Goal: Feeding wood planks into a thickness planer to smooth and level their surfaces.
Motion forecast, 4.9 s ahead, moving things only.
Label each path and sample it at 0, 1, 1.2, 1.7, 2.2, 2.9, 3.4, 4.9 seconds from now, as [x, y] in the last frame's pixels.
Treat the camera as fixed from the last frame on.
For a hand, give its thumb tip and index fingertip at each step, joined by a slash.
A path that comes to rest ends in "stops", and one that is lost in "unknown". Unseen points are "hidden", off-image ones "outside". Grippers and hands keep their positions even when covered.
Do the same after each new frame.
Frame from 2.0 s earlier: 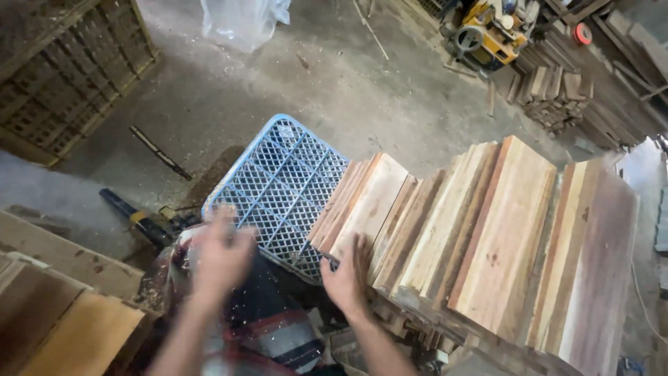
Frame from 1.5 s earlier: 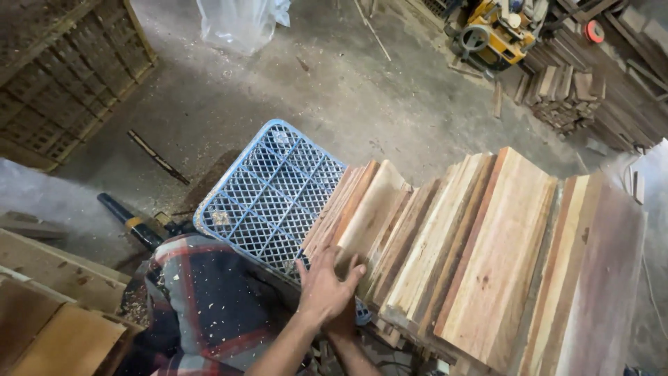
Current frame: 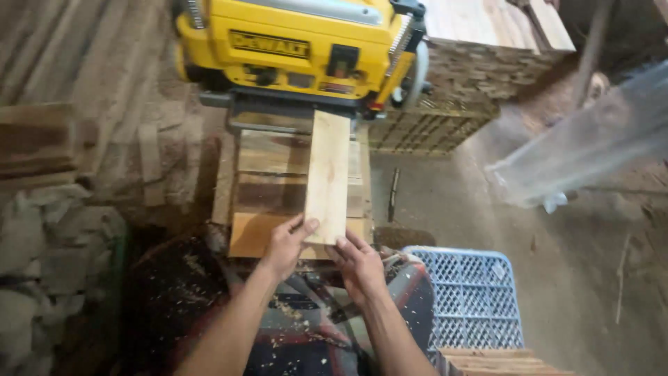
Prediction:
pale cream wood plank: [328, 178] [299, 175] [300, 178] [308, 170] [298, 174] [294, 142] [295, 120] [294, 107]
left hand: [320, 221]/[317, 210] [270, 205]/[302, 205] [275, 204]/[297, 206] [291, 209]/[302, 204] [279, 213]/[285, 200] [290, 190]/[274, 162] [289, 151]/[277, 126] [286, 112]/[277, 113]
right hand: [338, 239]/[340, 226] [286, 247]/[281, 224] [297, 243]/[300, 216] [294, 243]/[310, 211] [296, 243]/[306, 207] [298, 196]/[302, 172] [304, 160]/[305, 136] [301, 118]/[320, 116]

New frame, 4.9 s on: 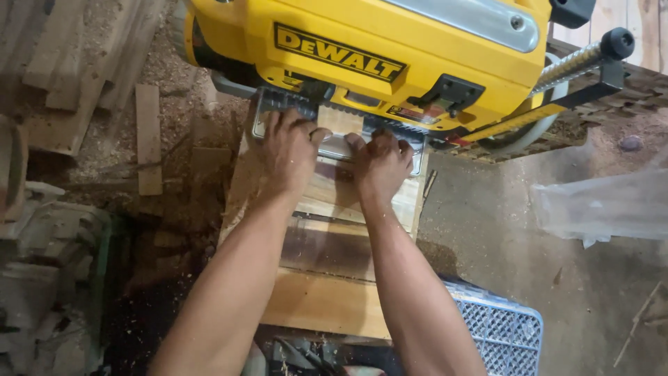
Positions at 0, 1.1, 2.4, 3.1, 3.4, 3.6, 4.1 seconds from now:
left hand: [328, 132]/[315, 129] [330, 179]/[309, 146] [334, 175]/[309, 136] [333, 199]/[311, 144] [342, 257]/[325, 215] [355, 306]/[344, 263] outside
right hand: [347, 141]/[372, 142] [344, 174]/[365, 153] [344, 173]/[378, 145] [349, 221]/[365, 188] [356, 279]/[371, 248] [360, 298]/[374, 272] outside

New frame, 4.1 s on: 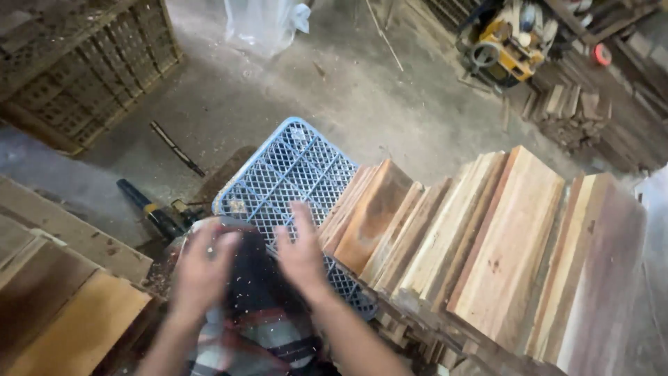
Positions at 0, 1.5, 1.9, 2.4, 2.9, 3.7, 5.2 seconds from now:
pinkish-orange wood plank: [507, 240] [507, 240] [507, 240] [507, 218] [315, 165] outside outside
left hand: [234, 240]/[228, 231] [488, 303]/[481, 250] [471, 329]/[484, 257] [463, 255]/[448, 234] [297, 255]/[289, 221] outside outside
right hand: [279, 230]/[289, 205] [457, 344]/[486, 321] [472, 343]/[498, 313] [448, 311]/[488, 280] [348, 266]/[360, 229] outside outside

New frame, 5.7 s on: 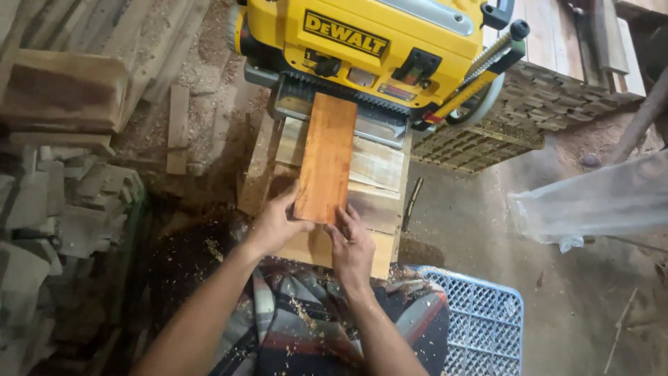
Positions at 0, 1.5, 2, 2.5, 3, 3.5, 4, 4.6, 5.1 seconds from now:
pinkish-orange wood plank: [327, 159] [333, 100] [337, 96] [342, 91] hidden hidden hidden hidden hidden
left hand: [316, 237]/[300, 188] [327, 148]/[308, 109] [339, 130]/[316, 97] [350, 128]/[323, 95] [341, 144]/[321, 105] [344, 143]/[318, 102] [344, 141]/[318, 102] [345, 138]/[320, 100] [351, 141]/[338, 112]
right hand: [326, 225]/[341, 206] [341, 142]/[373, 122] [353, 122]/[382, 119] [352, 134]/[375, 119] [348, 138]/[375, 119] [350, 137]/[376, 118] [348, 136]/[381, 118] [351, 135]/[377, 119] [360, 134]/[383, 121]

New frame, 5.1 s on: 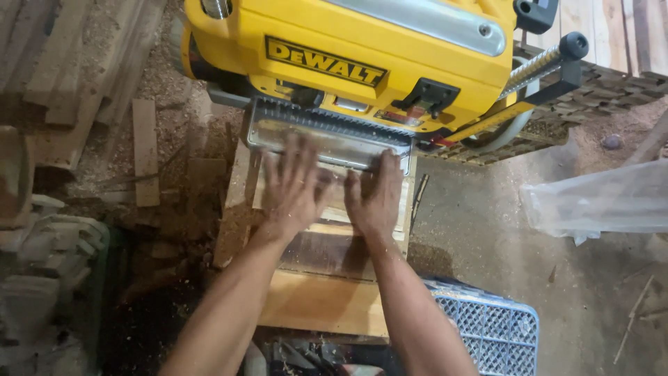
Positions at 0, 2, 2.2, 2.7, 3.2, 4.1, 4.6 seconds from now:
yellow and brown wood plank: hidden outside outside outside outside [420, 284] [332, 268]
left hand: [338, 184]/[321, 145] [393, 252]/[392, 257] outside outside outside [401, 346]/[397, 308] [312, 300]/[315, 264]
right hand: [350, 173]/[378, 151] outside outside outside outside [424, 373]/[424, 332] outside/[348, 324]

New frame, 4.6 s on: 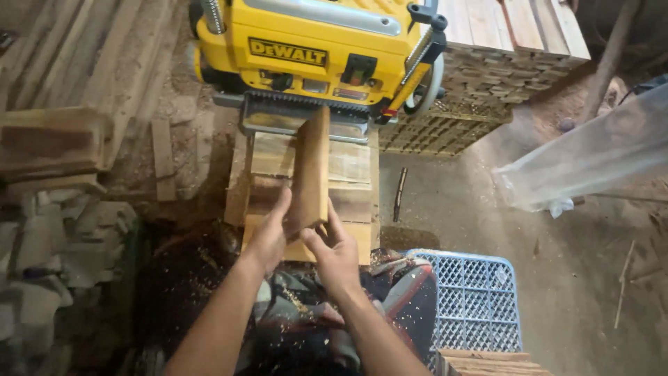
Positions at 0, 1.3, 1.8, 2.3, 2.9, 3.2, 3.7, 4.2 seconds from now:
yellow and brown wood plank: [310, 172] [311, 175] [310, 155] [310, 156] [311, 159] [310, 147] [312, 142] [312, 141]
left hand: [296, 181]/[302, 187] [314, 226]/[302, 201] [302, 208]/[282, 177] [301, 215]/[287, 184] [296, 223]/[289, 196] [296, 201]/[289, 177] [301, 187]/[268, 147] [299, 189]/[272, 153]
right hand: [296, 237]/[322, 200] [317, 241]/[327, 218] [324, 205]/[345, 183] [320, 215]/[337, 189] [319, 221]/[325, 199] [316, 198]/[323, 181] [316, 193]/[349, 156] [321, 196]/[344, 158]

